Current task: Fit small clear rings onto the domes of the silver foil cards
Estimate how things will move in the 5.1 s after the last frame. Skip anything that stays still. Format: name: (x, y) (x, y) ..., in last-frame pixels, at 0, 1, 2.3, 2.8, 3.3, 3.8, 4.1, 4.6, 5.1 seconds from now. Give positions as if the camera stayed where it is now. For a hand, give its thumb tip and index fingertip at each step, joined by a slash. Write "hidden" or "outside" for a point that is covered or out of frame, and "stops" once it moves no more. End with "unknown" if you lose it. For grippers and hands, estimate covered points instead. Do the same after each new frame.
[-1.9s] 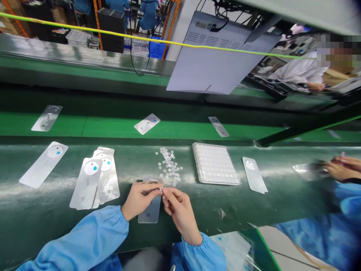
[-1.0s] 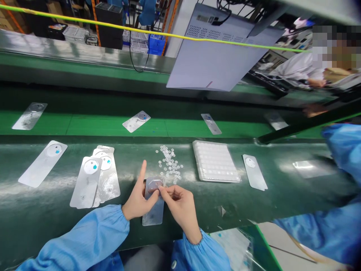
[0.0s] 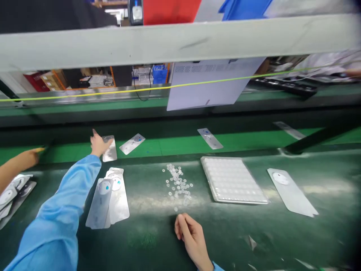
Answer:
silver foil card: (109, 148) (69, 149) stops
silver foil card: (133, 144) (147, 183) (143, 217) (147, 211) (142, 218) (139, 218) (141, 216) (145, 211) (144, 212)
left hand: (117, 140)/(102, 130) (157, 173)/(156, 168) (160, 201)/(162, 191) (160, 200)/(159, 188) (161, 203)/(162, 195) (162, 204)/(165, 197) (162, 202)/(164, 195) (160, 200)/(163, 195) (159, 199)/(162, 193)
right hand: (178, 216)/(178, 233) (170, 212)/(166, 206) (161, 201)/(158, 203) (246, 239)/(251, 240) (165, 207)/(158, 201) (164, 205)/(161, 203) (164, 202)/(162, 206) (286, 270)/outside (177, 221)/(172, 214)

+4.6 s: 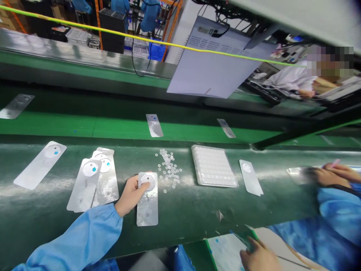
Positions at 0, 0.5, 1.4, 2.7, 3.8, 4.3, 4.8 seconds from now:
silver foil card: (148, 199) (147, 198) (150, 202) (150, 209) (152, 205) (143, 130) (133, 122)
small clear ring: hidden (165, 193) (169, 201) (159, 193) hidden hidden hidden
left hand: (153, 183)/(155, 178) (153, 182)/(153, 176) (154, 187)/(158, 186) (161, 199)/(161, 181) (155, 186)/(151, 171) (142, 117)/(133, 112) unknown
right hand: (241, 233)/(241, 233) (166, 201)/(161, 195) (170, 200)/(166, 202) (159, 194)/(159, 199) (158, 198)/(159, 203) (162, 197)/(156, 204) (162, 195)/(153, 201)

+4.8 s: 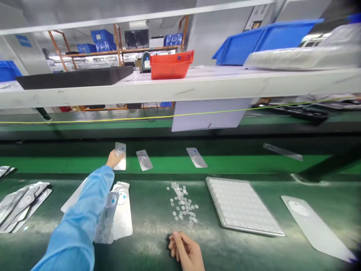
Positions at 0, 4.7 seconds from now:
silver foil card: (144, 160) (91, 162)

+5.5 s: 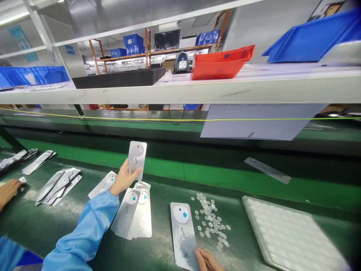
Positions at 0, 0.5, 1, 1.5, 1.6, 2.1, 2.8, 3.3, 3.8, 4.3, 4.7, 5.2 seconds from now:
silver foil card: (136, 160) (112, 154) stops
silver foil card: hidden (185, 233) (182, 234) (185, 242) (185, 243) (185, 243) (186, 240) (189, 241) (188, 248) (187, 256) (189, 261) (191, 256)
small clear ring: hidden hidden hidden hidden hidden hidden (220, 252) (214, 249) (208, 245) (202, 241) (203, 247) (201, 238)
left hand: (142, 169)/(138, 161) (180, 200)/(171, 180) (192, 217)/(189, 219) (193, 222)/(191, 230) (189, 219)/(190, 231) (188, 217)/(191, 228) (187, 214)/(190, 221) (186, 213)/(192, 221) unknown

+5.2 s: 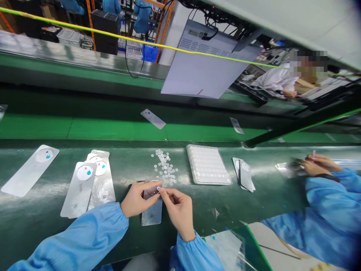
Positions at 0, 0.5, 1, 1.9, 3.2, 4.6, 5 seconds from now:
silver foil card: (152, 205) (153, 204) (153, 205) (153, 202) (147, 123) (139, 127) (139, 127)
silver foil card: (153, 119) (153, 119) (153, 119) (153, 119) (153, 119) (138, 193) (138, 193)
left hand: (159, 195)/(163, 184) (157, 195)/(162, 181) (157, 193)/(160, 180) (158, 190)/(148, 165) (142, 167)/(147, 165) (150, 176)/(152, 170) (144, 174)/(152, 171)
right hand: (160, 190)/(158, 193) (159, 188)/(158, 194) (159, 187)/(158, 194) (159, 187)/(165, 194) (140, 113)/(144, 107) (151, 182)/(143, 177) (151, 179)/(147, 180)

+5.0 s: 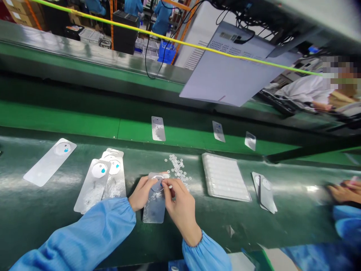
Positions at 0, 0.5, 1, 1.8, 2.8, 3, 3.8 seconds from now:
silver foil card: (156, 199) (154, 200) (155, 199) (150, 194) (151, 198) (151, 199) (155, 199)
left hand: (159, 179)/(166, 176) (161, 180)/(168, 177) (159, 177)/(164, 173) (167, 183)/(163, 170) (162, 185)/(160, 168) (167, 188)/(160, 168) (167, 189)/(162, 169)
right hand: (166, 184)/(161, 185) (168, 186)/(162, 182) (176, 184)/(173, 187) (260, 252)/(258, 258) (164, 201)/(156, 203) (165, 200)/(157, 204) (169, 202)/(161, 206)

